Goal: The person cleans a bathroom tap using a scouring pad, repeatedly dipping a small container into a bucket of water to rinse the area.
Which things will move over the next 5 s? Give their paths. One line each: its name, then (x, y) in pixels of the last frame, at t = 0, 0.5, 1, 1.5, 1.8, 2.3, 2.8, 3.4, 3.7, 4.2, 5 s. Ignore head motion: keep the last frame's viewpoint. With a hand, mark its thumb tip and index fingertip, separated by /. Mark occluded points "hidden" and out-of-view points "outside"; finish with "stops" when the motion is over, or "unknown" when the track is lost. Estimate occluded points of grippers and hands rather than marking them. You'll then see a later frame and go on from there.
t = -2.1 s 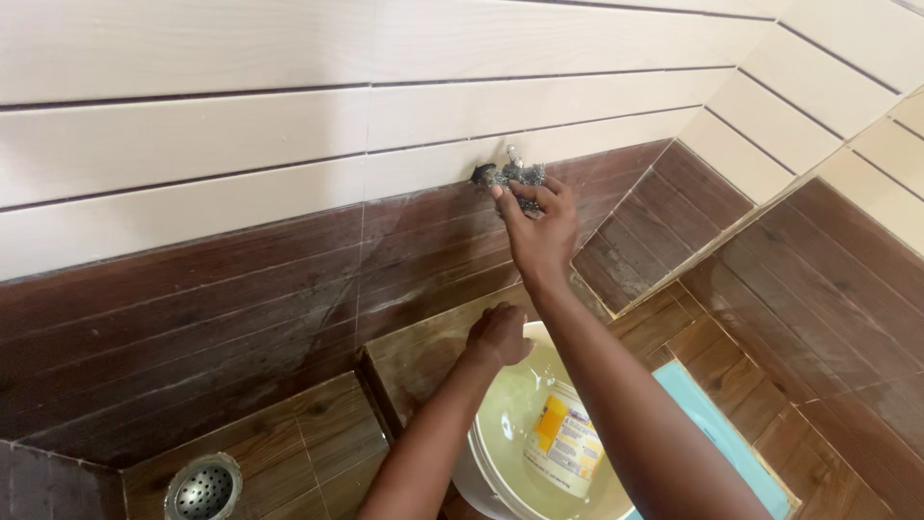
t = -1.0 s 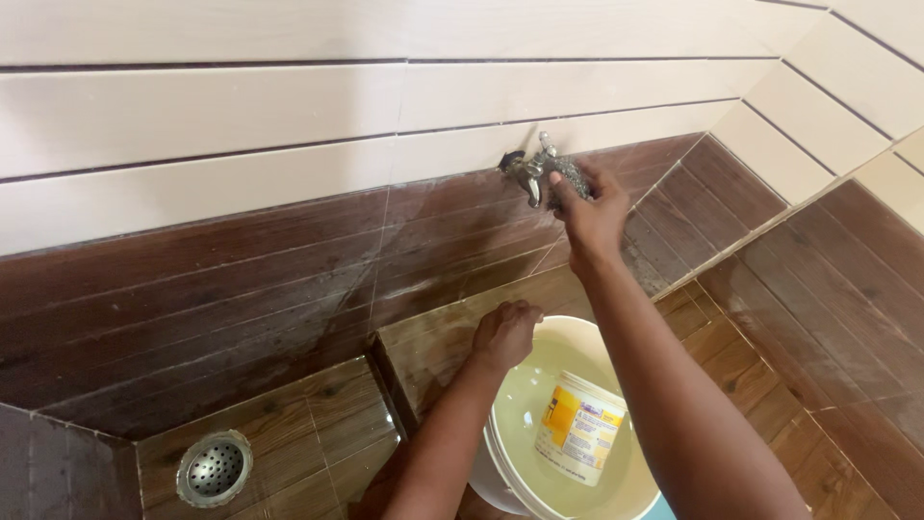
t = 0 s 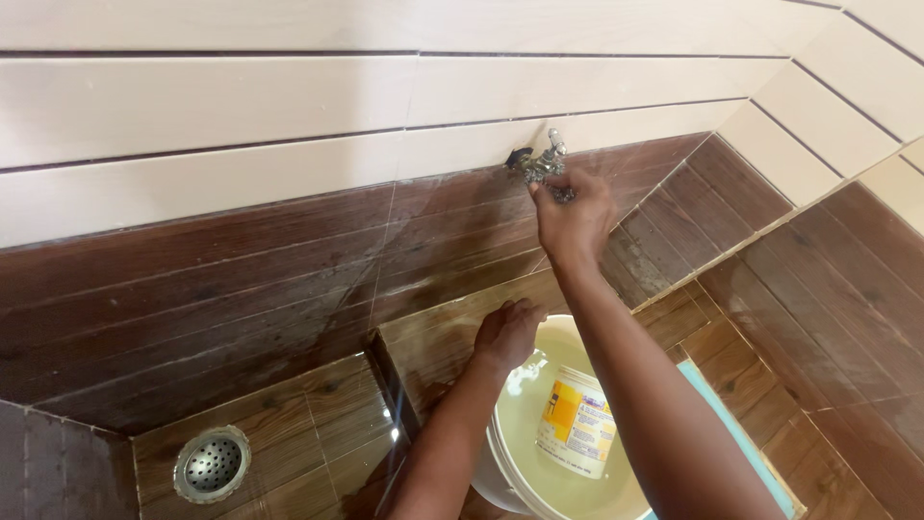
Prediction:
steel wool scouring pad: (557, 185) (566, 182) (561, 182) (559, 188) (559, 200) (550, 192) (553, 183) (556, 193) (556, 187) (573, 199) (548, 194)
right hand: (537, 194)/(550, 192) (552, 183)/(551, 175) (548, 183)/(547, 180) (545, 188)/(547, 186) (560, 176)/(562, 178) (555, 176)/(560, 180) (540, 182)/(546, 184) (543, 190)/(550, 191) (551, 187)/(550, 193) (562, 188)/(563, 190) (533, 198)/(543, 200)

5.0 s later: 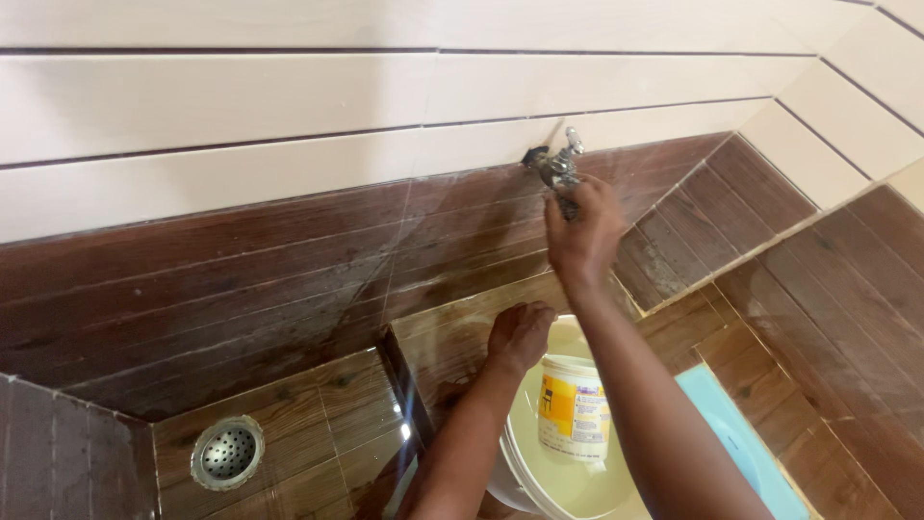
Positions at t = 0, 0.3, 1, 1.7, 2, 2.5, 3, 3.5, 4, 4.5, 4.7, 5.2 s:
steel wool scouring pad: (566, 194) (568, 197) (565, 218) (566, 200) (551, 213) (555, 208) (565, 214) (561, 213) (554, 210) (556, 206) (567, 218) (588, 199)
left hand: (536, 328)/(546, 327) (548, 314)/(548, 318) (545, 318)/(550, 316) (541, 319)/(547, 318) (544, 322)/(552, 319) (546, 318)/(554, 313) (550, 314)/(547, 317) (551, 319)/(554, 320) (551, 305)/(558, 314) (552, 314)/(548, 316) (556, 323)/(549, 327) (543, 308)/(543, 318)
right hand: (550, 197)/(561, 199) (552, 193)/(563, 196) (550, 210)/(566, 210) (551, 190)/(570, 193) (573, 192)/(554, 185) (580, 202)/(577, 203) (547, 197)/(565, 213) (581, 197)/(579, 193) (568, 197)/(576, 206) (542, 191)/(557, 204) (550, 202)/(564, 212) (577, 198)/(599, 189)

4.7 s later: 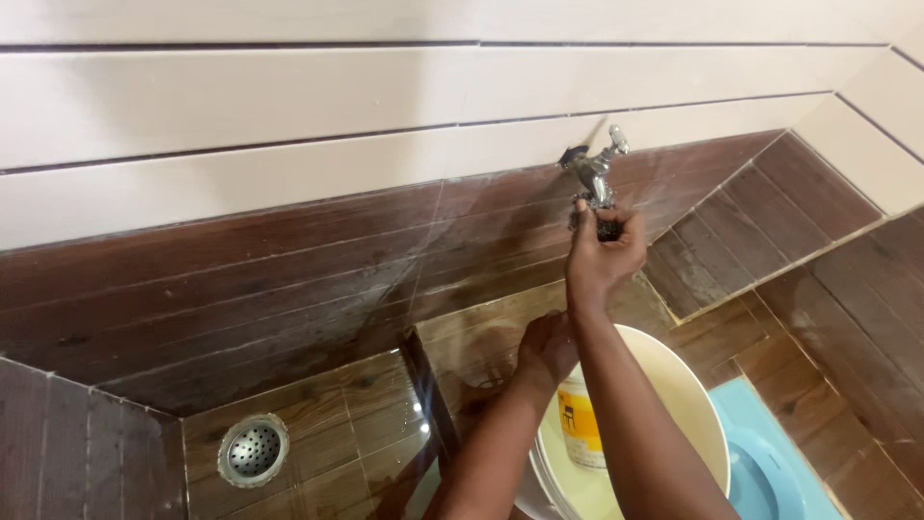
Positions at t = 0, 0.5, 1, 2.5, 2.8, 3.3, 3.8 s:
steel wool scouring pad: (602, 224) (625, 205) (601, 174) (573, 243) (553, 228) (557, 166) (584, 153)
left hand: (586, 331)/(578, 336) (574, 316)/(573, 326) (573, 325)/(575, 327) (550, 324)/(530, 276) (562, 258)/(545, 173) (569, 186)/(554, 155) (586, 181)/(578, 154)
right hand: (584, 207)/(598, 218) (613, 204)/(637, 194) (591, 172)/(602, 165) (578, 240)/(578, 223) (567, 222)/(568, 220) (595, 228)/(588, 221) (593, 275)/(590, 274)

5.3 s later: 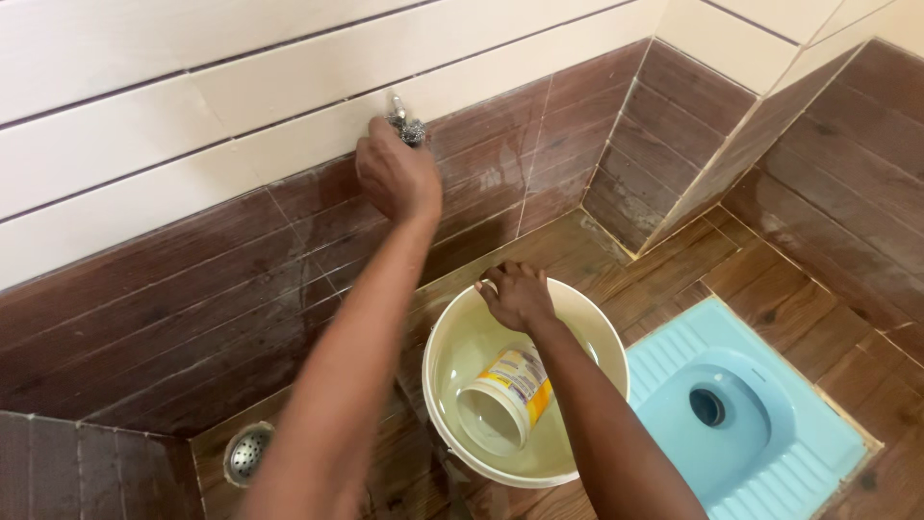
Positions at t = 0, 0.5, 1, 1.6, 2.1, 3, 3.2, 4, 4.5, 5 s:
steel wool scouring pad: (407, 131) (395, 133) (405, 130) (390, 160) (392, 159) (403, 230) (416, 226) (416, 190) (431, 176) (427, 182)
small white tub with yellow label: (505, 400) (505, 400) (505, 400) (505, 400) (505, 400) (505, 400) (505, 400) (489, 293) (404, 139) (512, 229)
left hand: (415, 142)/(394, 138) (411, 149)/(379, 141) (421, 140)/(393, 142) (404, 161)/(387, 160) (399, 150)/(389, 159) (399, 211)/(418, 228) (406, 207)/(430, 224) (413, 169)/(418, 165) (413, 162)/(416, 157) (423, 166)/(428, 175)
right hand: (478, 286)/(484, 278) (478, 289)/(485, 279) (476, 290)/(487, 277) (473, 292)/(486, 273) (474, 298)/(487, 271) (556, 403)/(496, 403) (489, 445)/(460, 384) (497, 258)/(519, 236) (403, 86)/(479, 67) (489, 193)/(542, 169)

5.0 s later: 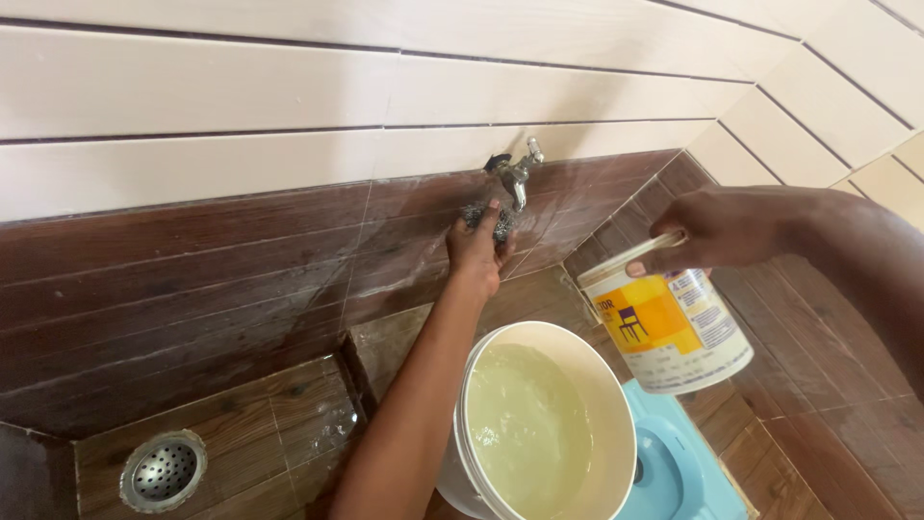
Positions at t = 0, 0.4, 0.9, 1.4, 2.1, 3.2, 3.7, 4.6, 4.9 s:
steel wool scouring pad: (491, 221) (502, 204) (499, 238) (494, 238) (515, 225) (495, 249) (499, 265) (469, 285) (474, 267)
small white tub with yellow label: (667, 315) (625, 214) (604, 371) (536, 424) (631, 225) (552, 436) (562, 399) (534, 316) (558, 348)
left hand: (496, 206)/(490, 213) (510, 208)/(506, 197) (499, 224)/(501, 224) (506, 237)/(484, 213) (518, 218)/(503, 201) (497, 236)/(488, 234) (492, 257)/(497, 241) (482, 272)/(481, 269) (486, 270)/(467, 240)
right hand: (631, 272)/(655, 259) (599, 155)/(643, 162) (595, 374)/(608, 339) (514, 428)/(526, 390) (602, 137)/(643, 183) (543, 452)/(563, 413) (520, 438)/(510, 385) (531, 270)/(559, 293) (568, 372)/(592, 342)

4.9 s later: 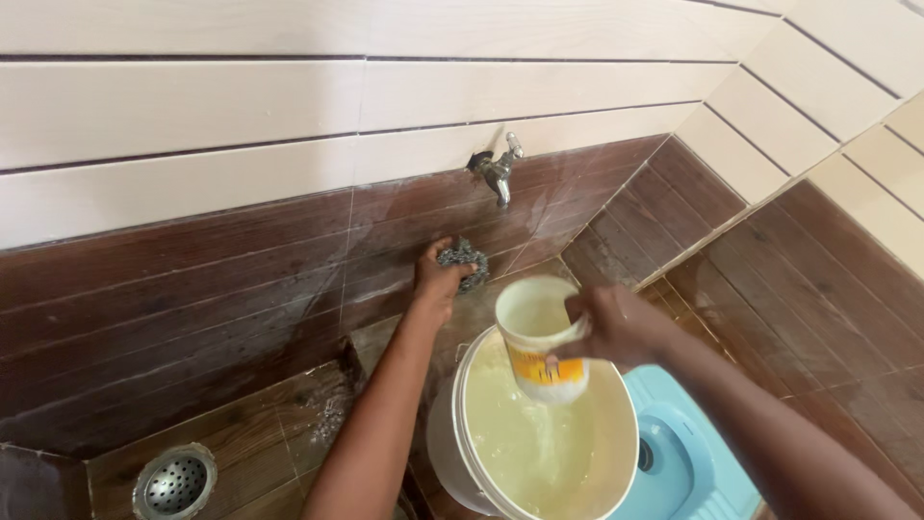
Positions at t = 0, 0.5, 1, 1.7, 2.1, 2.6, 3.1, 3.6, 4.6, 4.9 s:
steel wool scouring pad: (463, 263) (488, 280) (501, 269) (480, 283) (477, 288) (479, 308) (500, 283) (482, 247) (506, 225) (510, 226)
small white tub with yellow label: (544, 339) (563, 378) (650, 187) (515, 418) (540, 376) (564, 384) (520, 393) (532, 355) (545, 442) (545, 442)
left hand: (475, 266)/(454, 237) (491, 267)/(482, 259) (501, 265)/(495, 251) (488, 272)/(473, 262) (477, 283)/(478, 269) (474, 311)/(485, 286) (492, 287)/(495, 273) (479, 241)/(471, 233) (495, 232)/(493, 224) (494, 231)/(502, 220)
right hand: (555, 362)/(579, 332) (572, 315)/(572, 329) (687, 169)/(685, 196) (527, 374)/(527, 415) (534, 376)/(564, 371) (556, 370)/(599, 335) (526, 342)/(541, 347) (549, 364)/(566, 332) (531, 211)/(524, 206) (509, 217)/(504, 214)

